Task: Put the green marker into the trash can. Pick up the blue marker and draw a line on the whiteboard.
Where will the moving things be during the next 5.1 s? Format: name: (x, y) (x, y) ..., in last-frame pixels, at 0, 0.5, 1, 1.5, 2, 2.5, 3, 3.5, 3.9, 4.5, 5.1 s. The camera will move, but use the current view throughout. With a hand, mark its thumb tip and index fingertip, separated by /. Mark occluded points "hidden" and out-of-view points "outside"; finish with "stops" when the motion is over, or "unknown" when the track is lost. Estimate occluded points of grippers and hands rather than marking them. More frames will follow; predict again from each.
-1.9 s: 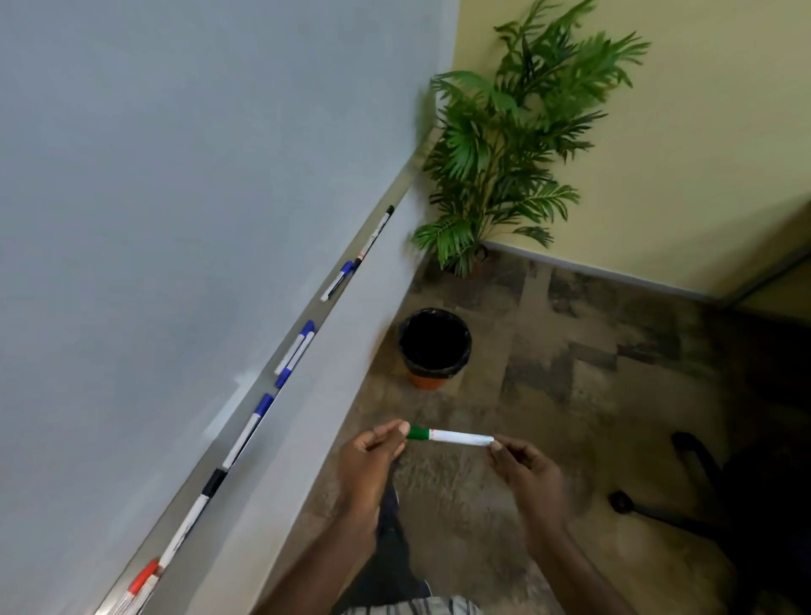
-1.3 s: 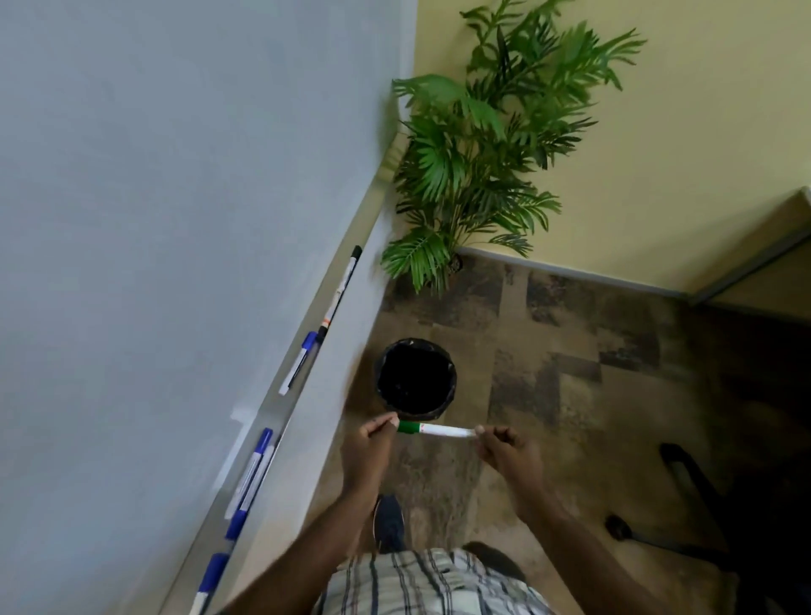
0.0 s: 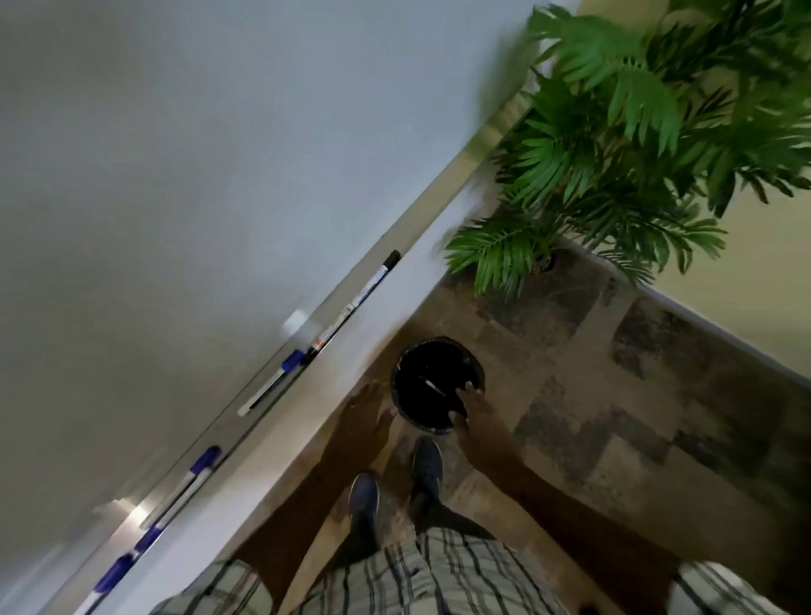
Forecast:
left hand: (396, 406)/(381, 393) (346, 482)/(333, 448) outside outside outside outside outside outside unknown
right hand: (449, 411)/(459, 390) (389, 474)/(397, 436) outside/(265, 596) outside outside outside outside outside unknown

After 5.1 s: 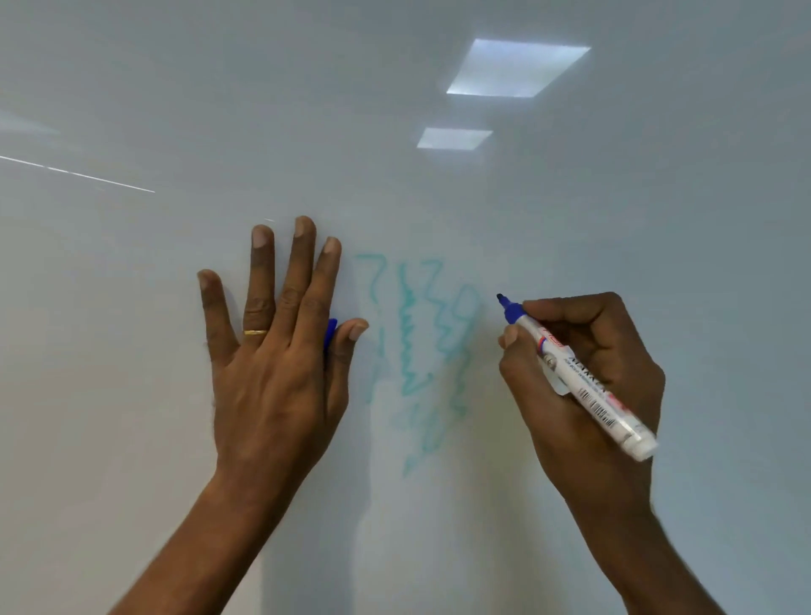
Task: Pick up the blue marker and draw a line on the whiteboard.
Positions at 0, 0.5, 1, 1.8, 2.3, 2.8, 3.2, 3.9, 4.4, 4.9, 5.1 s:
blue marker with white barrel: (578, 379) (571, 438) (564, 499) (589, 361) (587, 422) (583, 449) (579, 479) (571, 505) (615, 337) (620, 354) (619, 363)

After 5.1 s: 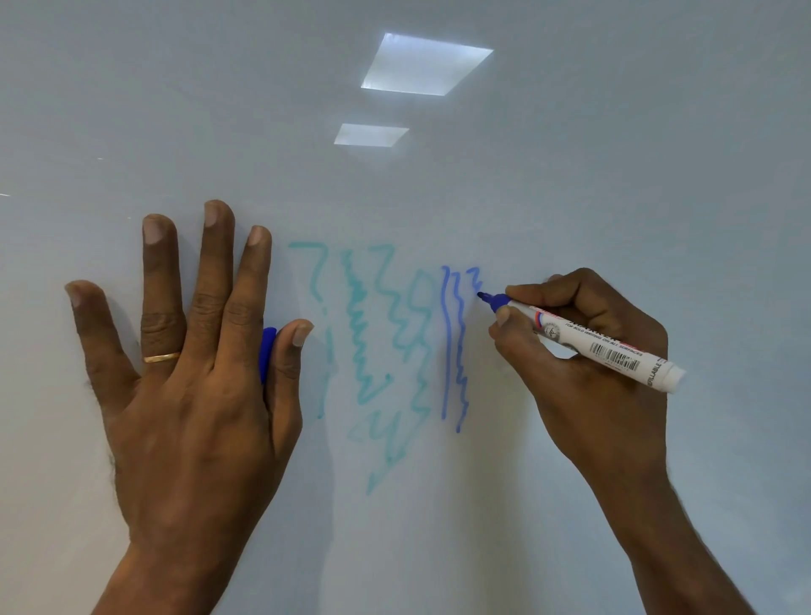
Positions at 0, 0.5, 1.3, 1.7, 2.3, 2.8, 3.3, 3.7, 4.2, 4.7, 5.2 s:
blue marker with white barrel: (582, 339) (585, 353) (576, 386) (578, 403) (567, 444) (566, 470) (558, 519) outside outside outside outside
blue marker cap: (266, 351) (266, 352) (265, 352) (266, 352) (269, 352) (269, 352) (267, 355) (231, 410) outside outside outside
left hand: (292, 324)/(244, 233) (292, 324)/(243, 237) (295, 326)/(244, 237) (293, 325)/(244, 233) (298, 326)/(245, 233) (297, 327)/(246, 235) (290, 327)/(239, 236) (267, 362)/(268, 327) outside/(336, 611) outside outside
right hand: (495, 317)/(509, 305) (505, 335)/(515, 338) (502, 365)/(511, 372) (506, 382)/(518, 390) (500, 413)/(513, 413) (502, 437)/(509, 420) (496, 490)/(504, 481) (501, 591)/(536, 560) outside outside outside

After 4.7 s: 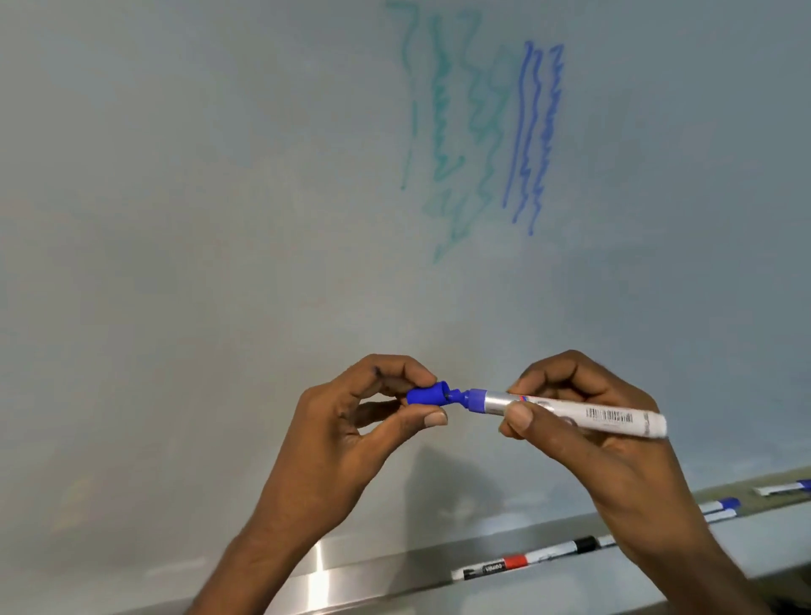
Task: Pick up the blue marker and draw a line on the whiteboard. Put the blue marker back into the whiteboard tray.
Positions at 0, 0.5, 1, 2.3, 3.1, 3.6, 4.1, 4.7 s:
blue marker with white barrel: (560, 412) (612, 487) outside outside (149, 614) outside stops
blue marker cap: (428, 396) (474, 463) outside outside outside outside stops
left hand: (437, 412)/(433, 388) (489, 485)/(488, 446) outside outside outside outside outside outside
right hand: (513, 418)/(517, 403) (643, 523)/(586, 472) outside outside outside outside outside/(171, 612) outside/(174, 611)

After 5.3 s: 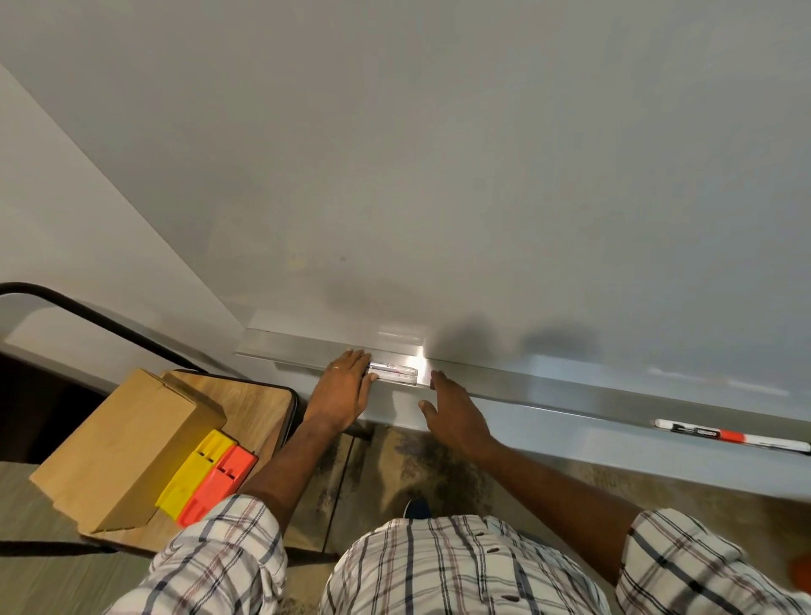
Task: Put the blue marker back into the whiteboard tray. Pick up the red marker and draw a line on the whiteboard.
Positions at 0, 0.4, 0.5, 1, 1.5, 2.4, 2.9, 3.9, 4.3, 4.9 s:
red marker with black and white barrel: (697, 430) (697, 430) (697, 430) (697, 430) (697, 430) (678, 426) outside outside outside outside
red marker cap: (731, 436) (731, 436) (731, 436) (731, 436) (731, 436) (765, 446) (791, 454) outside outside outside
left hand: (373, 373)/(368, 352) (439, 395)/(433, 366) (466, 404)/(459, 372) (626, 479)/(613, 437) (721, 485)/(709, 443) (668, 430)/(688, 416) (802, 474)/(770, 437) outside outside outside
right hand: (422, 400)/(436, 370) (482, 408)/(497, 386) (509, 413)/(519, 394) (666, 496)/(674, 465) (766, 517)/(780, 487) (691, 445)/(683, 418) outside outside outside outside

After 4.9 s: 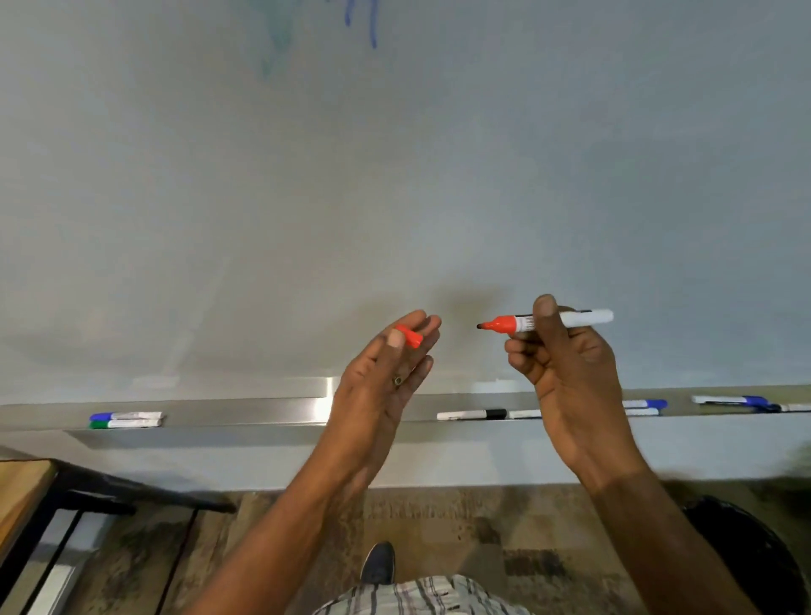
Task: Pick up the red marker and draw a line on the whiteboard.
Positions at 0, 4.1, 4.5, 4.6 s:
red marker with black and white barrel: (547, 321) outside (497, 49) (483, 74)
left hand: (403, 337)/(425, 321) outside outside outside
right hand: (545, 306)/(522, 315) outside (429, 56)/(456, 35) (441, 51)/(447, 46)

